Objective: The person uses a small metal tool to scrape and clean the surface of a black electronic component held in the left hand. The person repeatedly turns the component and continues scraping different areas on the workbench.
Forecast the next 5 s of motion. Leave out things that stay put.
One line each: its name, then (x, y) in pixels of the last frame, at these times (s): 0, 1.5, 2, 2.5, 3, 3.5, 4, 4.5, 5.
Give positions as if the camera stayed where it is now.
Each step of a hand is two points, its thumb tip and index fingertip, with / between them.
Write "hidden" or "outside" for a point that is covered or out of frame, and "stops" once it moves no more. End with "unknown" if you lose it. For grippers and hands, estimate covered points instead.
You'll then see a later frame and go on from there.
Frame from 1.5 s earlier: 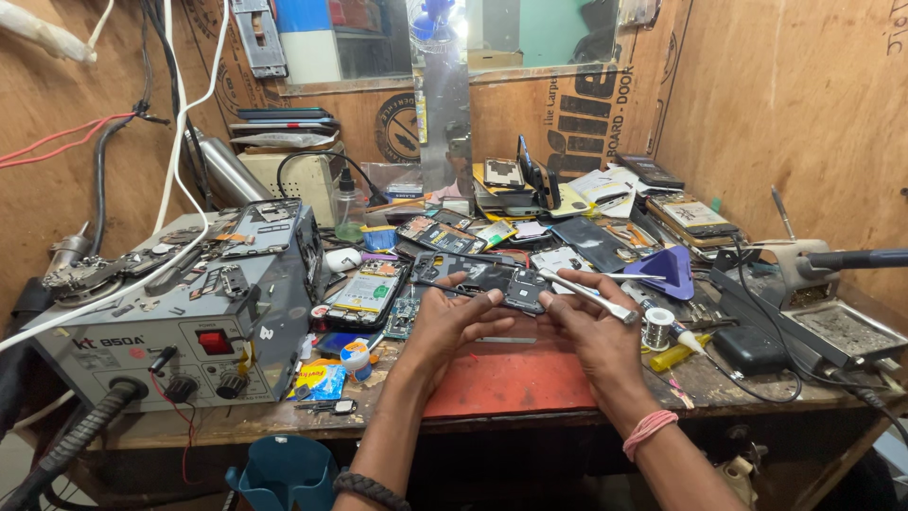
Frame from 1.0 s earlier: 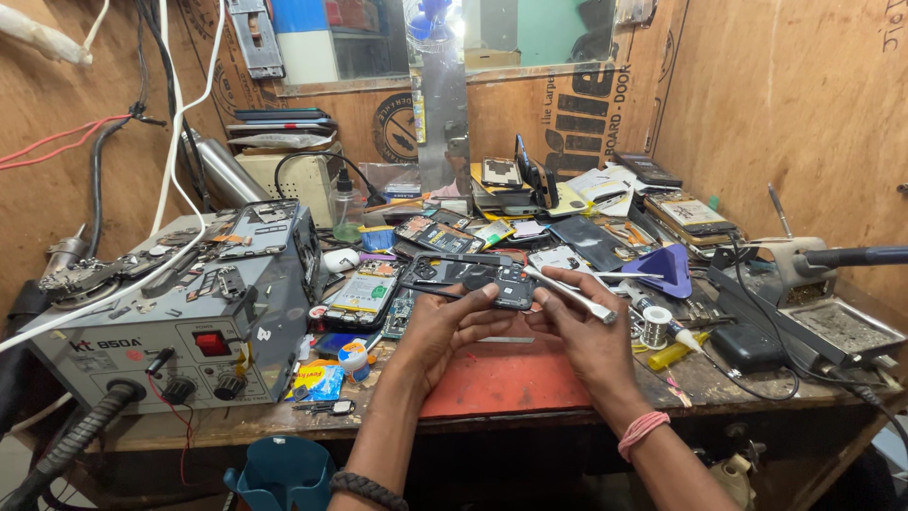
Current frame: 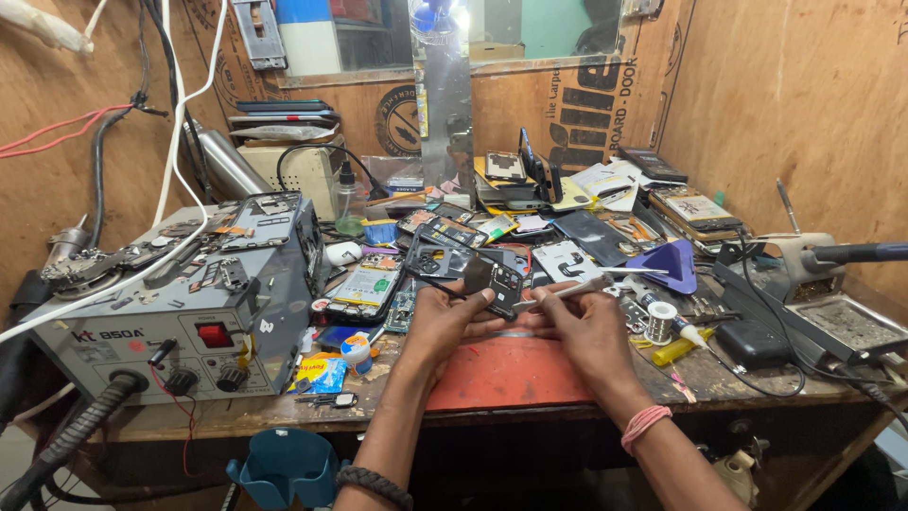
black phone mid-frame: (465, 275) (473, 274) (474, 276) (473, 277) (477, 281) (479, 286) (482, 282) (495, 289) (481, 274)
silver precision screwdriver: (565, 292) (575, 291) (571, 295) (566, 298) (577, 294) (582, 296) (584, 292) (562, 300) (574, 290)
left hand: (489, 292)/(495, 291) (495, 295)/(500, 291) (495, 296)/(499, 293) (495, 297)/(500, 293) (502, 300)/(506, 300) (506, 304)/(512, 301) (504, 305)/(507, 302) (493, 296)/(492, 291) (504, 302)/(505, 294)
right hand: (542, 294)/(531, 298) (552, 287)/(547, 300) (548, 291)/(546, 302) (538, 298)/(540, 308) (555, 289)/(557, 296) (558, 290)/(557, 295) (559, 285)/(555, 285) (531, 307)/(531, 304) (547, 286)/(540, 284)

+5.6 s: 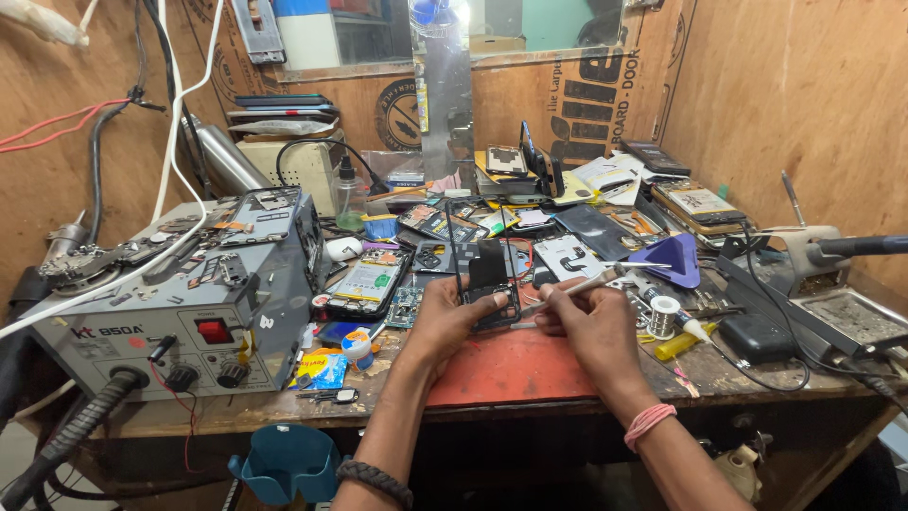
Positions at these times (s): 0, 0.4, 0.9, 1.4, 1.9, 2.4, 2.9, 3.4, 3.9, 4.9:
black phone mid-frame: (482, 268) (490, 270) (488, 269) (495, 274) (497, 271) (506, 282) (509, 300) (513, 306) (472, 262) (475, 273)
silver precision screwdriver: (573, 290) (572, 283) (556, 292) (591, 283) (584, 282) (595, 278) (591, 279) (600, 279) (603, 284) (564, 287)
left hand: (506, 298)/(506, 287) (508, 303)/(510, 292) (506, 301)/(507, 293) (510, 312)/(512, 298) (512, 310)/(513, 298) (520, 321)/(521, 304) (505, 319)/(509, 285) (501, 318)/(518, 281) (481, 268)/(473, 246) (483, 274)/(488, 275)
right hand: (546, 288)/(545, 293) (548, 278)/(541, 280) (523, 301)/(521, 306) (566, 274)/(563, 285) (560, 279)/(556, 286) (562, 271)/(558, 272) (579, 269)/(559, 276) (591, 264)/(569, 273) (587, 266)/(571, 283) (526, 294)/(520, 287)

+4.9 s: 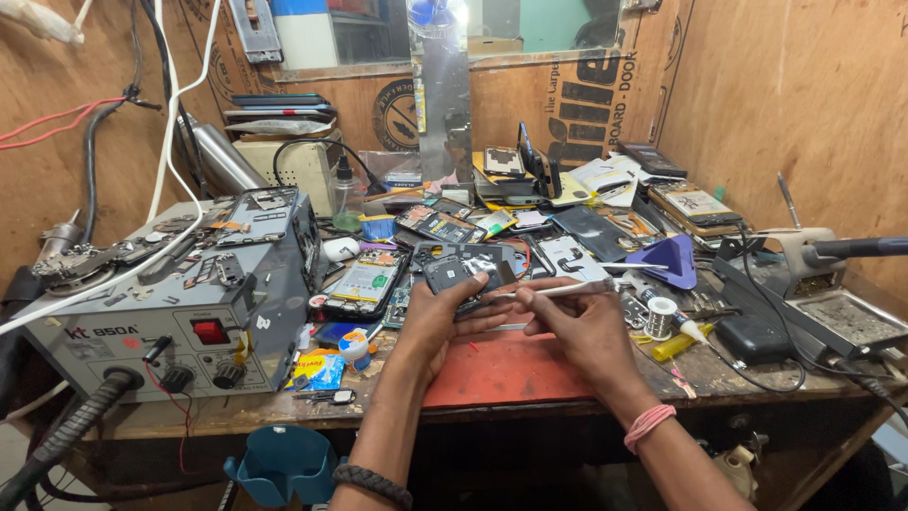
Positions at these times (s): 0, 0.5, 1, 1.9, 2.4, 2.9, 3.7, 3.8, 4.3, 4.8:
black phone mid-frame: (474, 275) (478, 277) (478, 276) (479, 260) (464, 285) (464, 280) (475, 281) (465, 282) (446, 283) (442, 281)
silver precision screwdriver: (563, 290) (565, 291) (574, 289) (605, 287) (596, 282) (583, 284) (573, 289) (573, 293) (562, 286) (534, 306)
left hand: (482, 276)/(487, 278) (485, 283)/(491, 280) (488, 283)/(492, 283) (473, 258)/(487, 272) (490, 282)/(501, 286) (494, 284)/(504, 288) (510, 291)/(507, 272) (506, 285)/(508, 265) (463, 269)/(477, 256) (463, 266)/(480, 268)
right hand: (526, 296)/(519, 289) (529, 296)/(524, 293) (548, 288)/(545, 289) (568, 280)/(570, 269) (571, 279)/(569, 265) (561, 279)/(554, 288) (545, 290)/(544, 288) (533, 297)/(533, 296) (551, 275)/(531, 299) (514, 314)/(500, 309)

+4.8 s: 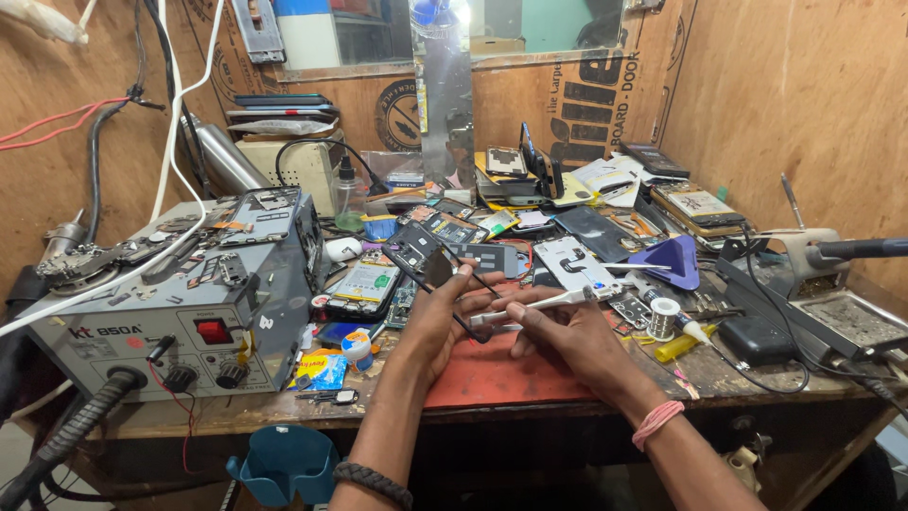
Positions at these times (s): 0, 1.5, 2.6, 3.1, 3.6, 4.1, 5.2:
black phone mid-frame: (444, 280) (453, 281) (450, 279) (433, 274) (436, 278) (444, 283) (475, 280)
silver precision screwdriver: (536, 305) (566, 295) (596, 278) (589, 278) (575, 280) stops
left hand: (466, 264)/(482, 267) (473, 270)/(489, 274) (479, 264)/(492, 274) (475, 264)/(475, 265) (486, 274)/(482, 278) (479, 273)/(475, 272) (512, 287)/(493, 255)
right hand: (517, 313)/(503, 308) (546, 294)/(533, 294) (575, 273)/(560, 276) (584, 270)/(564, 276) (566, 306)/(564, 293) (549, 293)/(542, 293) (531, 302)/(536, 297)

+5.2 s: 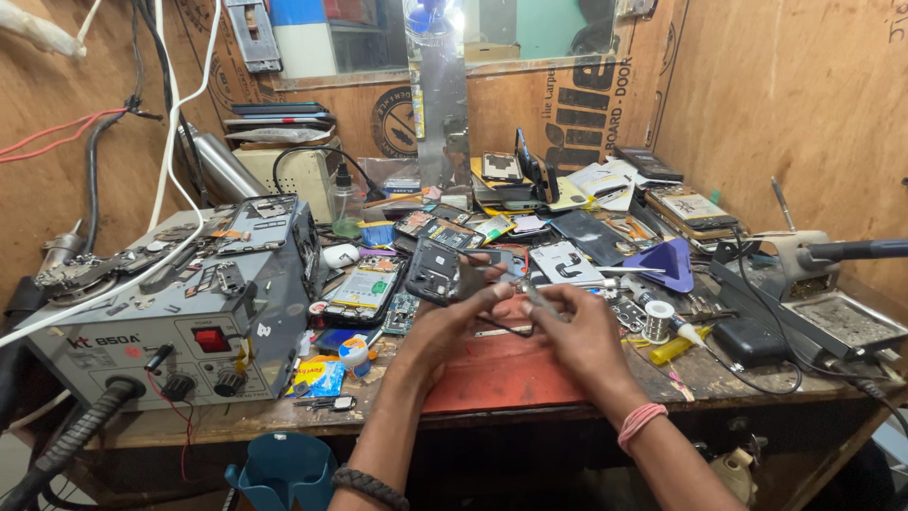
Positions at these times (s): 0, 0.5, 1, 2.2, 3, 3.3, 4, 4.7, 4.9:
black phone mid-frame: (468, 284) (469, 285) (456, 279) (477, 278) stops
metal tweezers: (541, 299) (566, 289) (543, 302) (530, 312) (520, 317) (522, 322) (547, 314) (530, 323) (533, 318)
left hand: (504, 290)/(486, 258) (439, 267)/(447, 254) (423, 272)/(425, 249) (460, 269)/(463, 254) stops
right hand: (524, 304)/(529, 299) (558, 292)/(568, 282) (536, 305)/(542, 287) (520, 309)/(512, 293) (516, 320)/(503, 307) (509, 324)/(497, 308) (538, 313)/(532, 303) (515, 319)/(508, 309) (519, 314)/(516, 303)

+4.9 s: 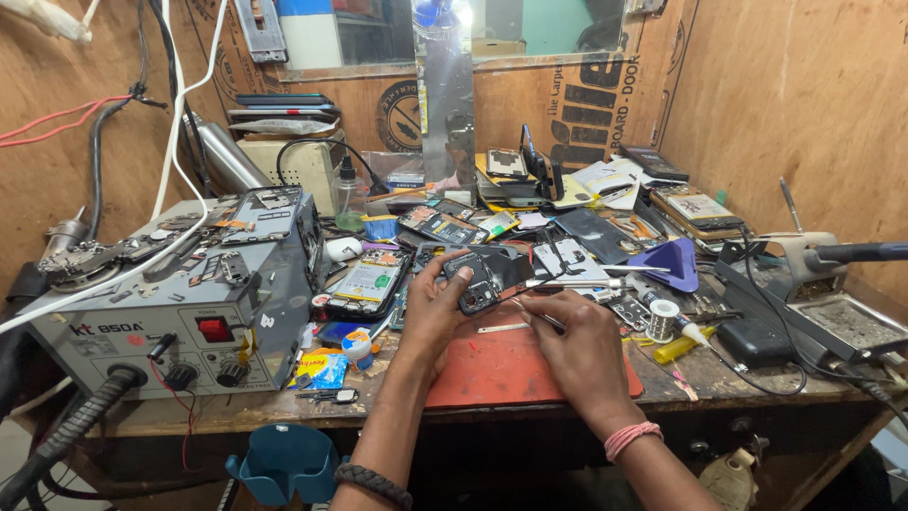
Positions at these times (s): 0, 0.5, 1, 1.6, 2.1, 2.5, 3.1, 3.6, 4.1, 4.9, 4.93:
black phone mid-frame: (491, 274) (491, 275) (483, 267) (466, 248) (468, 246) stops
left hand: (469, 269)/(470, 250) (469, 269)/(470, 251) (467, 267)/(469, 257) (484, 290)/(474, 271) (486, 291)/(474, 271) (492, 294)/(483, 273) (489, 293)/(480, 270) stops
right hand: (527, 312)/(524, 300) (523, 317)/(519, 303) (532, 304)/(536, 288) (536, 306)/(537, 292) (542, 306)/(541, 287) (545, 307)/(539, 286) (536, 313)/(530, 299) (523, 323)/(521, 301) (519, 316)/(513, 298) stops

